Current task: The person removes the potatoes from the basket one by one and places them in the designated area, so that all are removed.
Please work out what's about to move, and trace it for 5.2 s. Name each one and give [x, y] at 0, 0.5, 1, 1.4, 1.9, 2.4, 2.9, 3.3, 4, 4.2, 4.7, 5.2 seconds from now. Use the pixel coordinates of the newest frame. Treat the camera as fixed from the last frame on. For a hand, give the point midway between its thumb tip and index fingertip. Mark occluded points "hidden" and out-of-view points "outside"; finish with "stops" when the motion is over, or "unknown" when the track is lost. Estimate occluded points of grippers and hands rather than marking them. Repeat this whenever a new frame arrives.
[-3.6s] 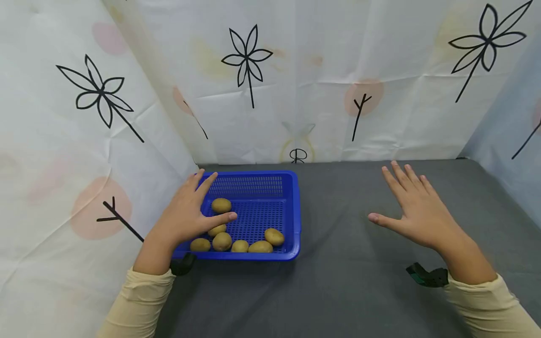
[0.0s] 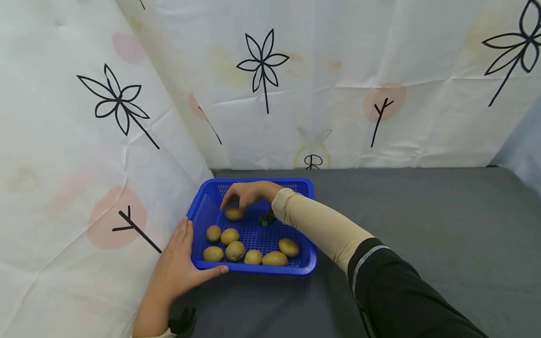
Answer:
yellow potato: [234, 213] [235, 213] [236, 217] [235, 216] [242, 202] [290, 183] [339, 193] [360, 205] [366, 210] stops
right hand: [229, 213] [230, 216] [230, 218] [228, 217] [237, 205] [287, 185] [338, 194] [358, 206] [365, 210] stops

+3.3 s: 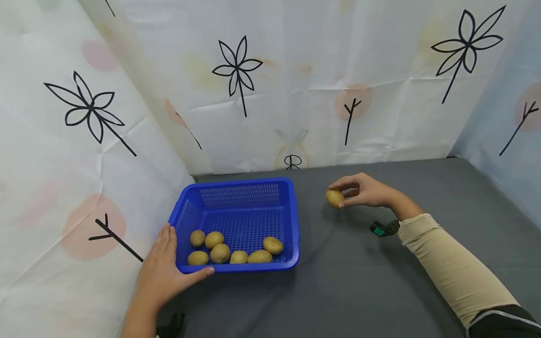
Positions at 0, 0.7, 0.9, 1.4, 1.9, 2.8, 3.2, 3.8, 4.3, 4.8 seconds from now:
right hand: [334, 199] [341, 204] [340, 205] [340, 204] [343, 203] [305, 174] [275, 170] [233, 180] [212, 199] [203, 222]

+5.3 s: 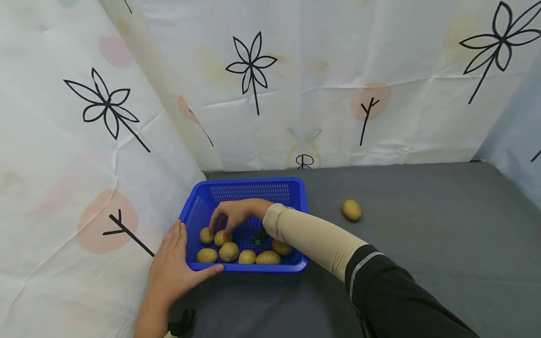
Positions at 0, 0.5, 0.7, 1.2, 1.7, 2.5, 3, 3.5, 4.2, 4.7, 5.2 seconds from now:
yellow potato: [222, 238] [223, 238] [223, 237] [223, 237] [223, 225] [298, 178] [351, 188] [375, 202] [375, 211] stops
right hand: [214, 237] [218, 239] [216, 241] [217, 240] [218, 226] [296, 179] [351, 188] [375, 203] [374, 211] [373, 211] [371, 203]

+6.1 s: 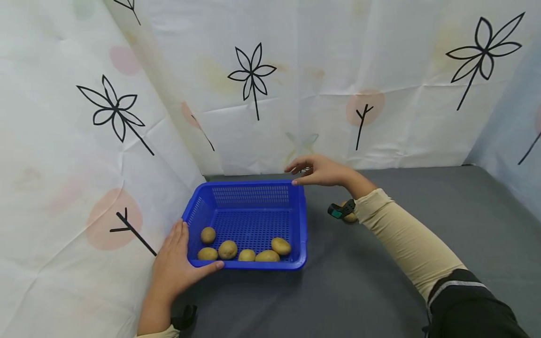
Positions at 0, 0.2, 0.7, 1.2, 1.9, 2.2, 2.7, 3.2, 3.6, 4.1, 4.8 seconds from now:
yellow potato: [227, 250] [227, 250] [227, 250] [227, 250] [227, 249] [227, 249] [225, 234] [257, 197] [312, 181] [363, 186] [388, 204]
right hand: [288, 178] [263, 182] [219, 209] [219, 241] [220, 257] [221, 256] [219, 241] [253, 199] [310, 183] [362, 186] [387, 204]

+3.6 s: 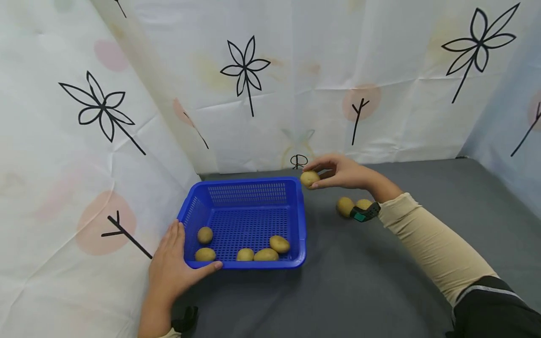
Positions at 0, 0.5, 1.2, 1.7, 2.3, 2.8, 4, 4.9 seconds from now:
yellow potato: [309, 178] [361, 182] [386, 199] [384, 204] stops
right hand: [307, 180] [360, 182] [385, 199] [384, 203] [383, 202] [379, 187] [222, 184] [195, 237]

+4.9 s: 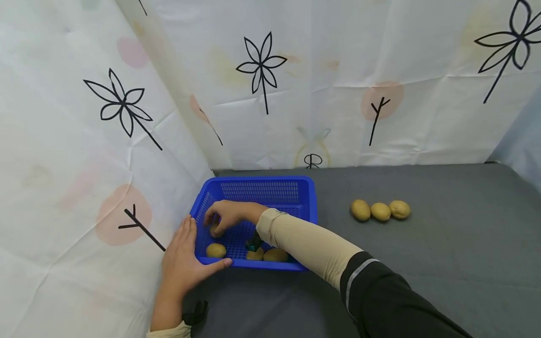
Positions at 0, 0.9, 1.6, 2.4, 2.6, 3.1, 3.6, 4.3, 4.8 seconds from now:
small round potato: [216, 229] [216, 230] [215, 225] [264, 184] [295, 180] [376, 185] [420, 203] [422, 211] [422, 212]
right hand: [206, 232] [211, 234] [210, 229] [260, 186] [293, 183] [376, 186] [419, 204] [421, 211] [420, 212]

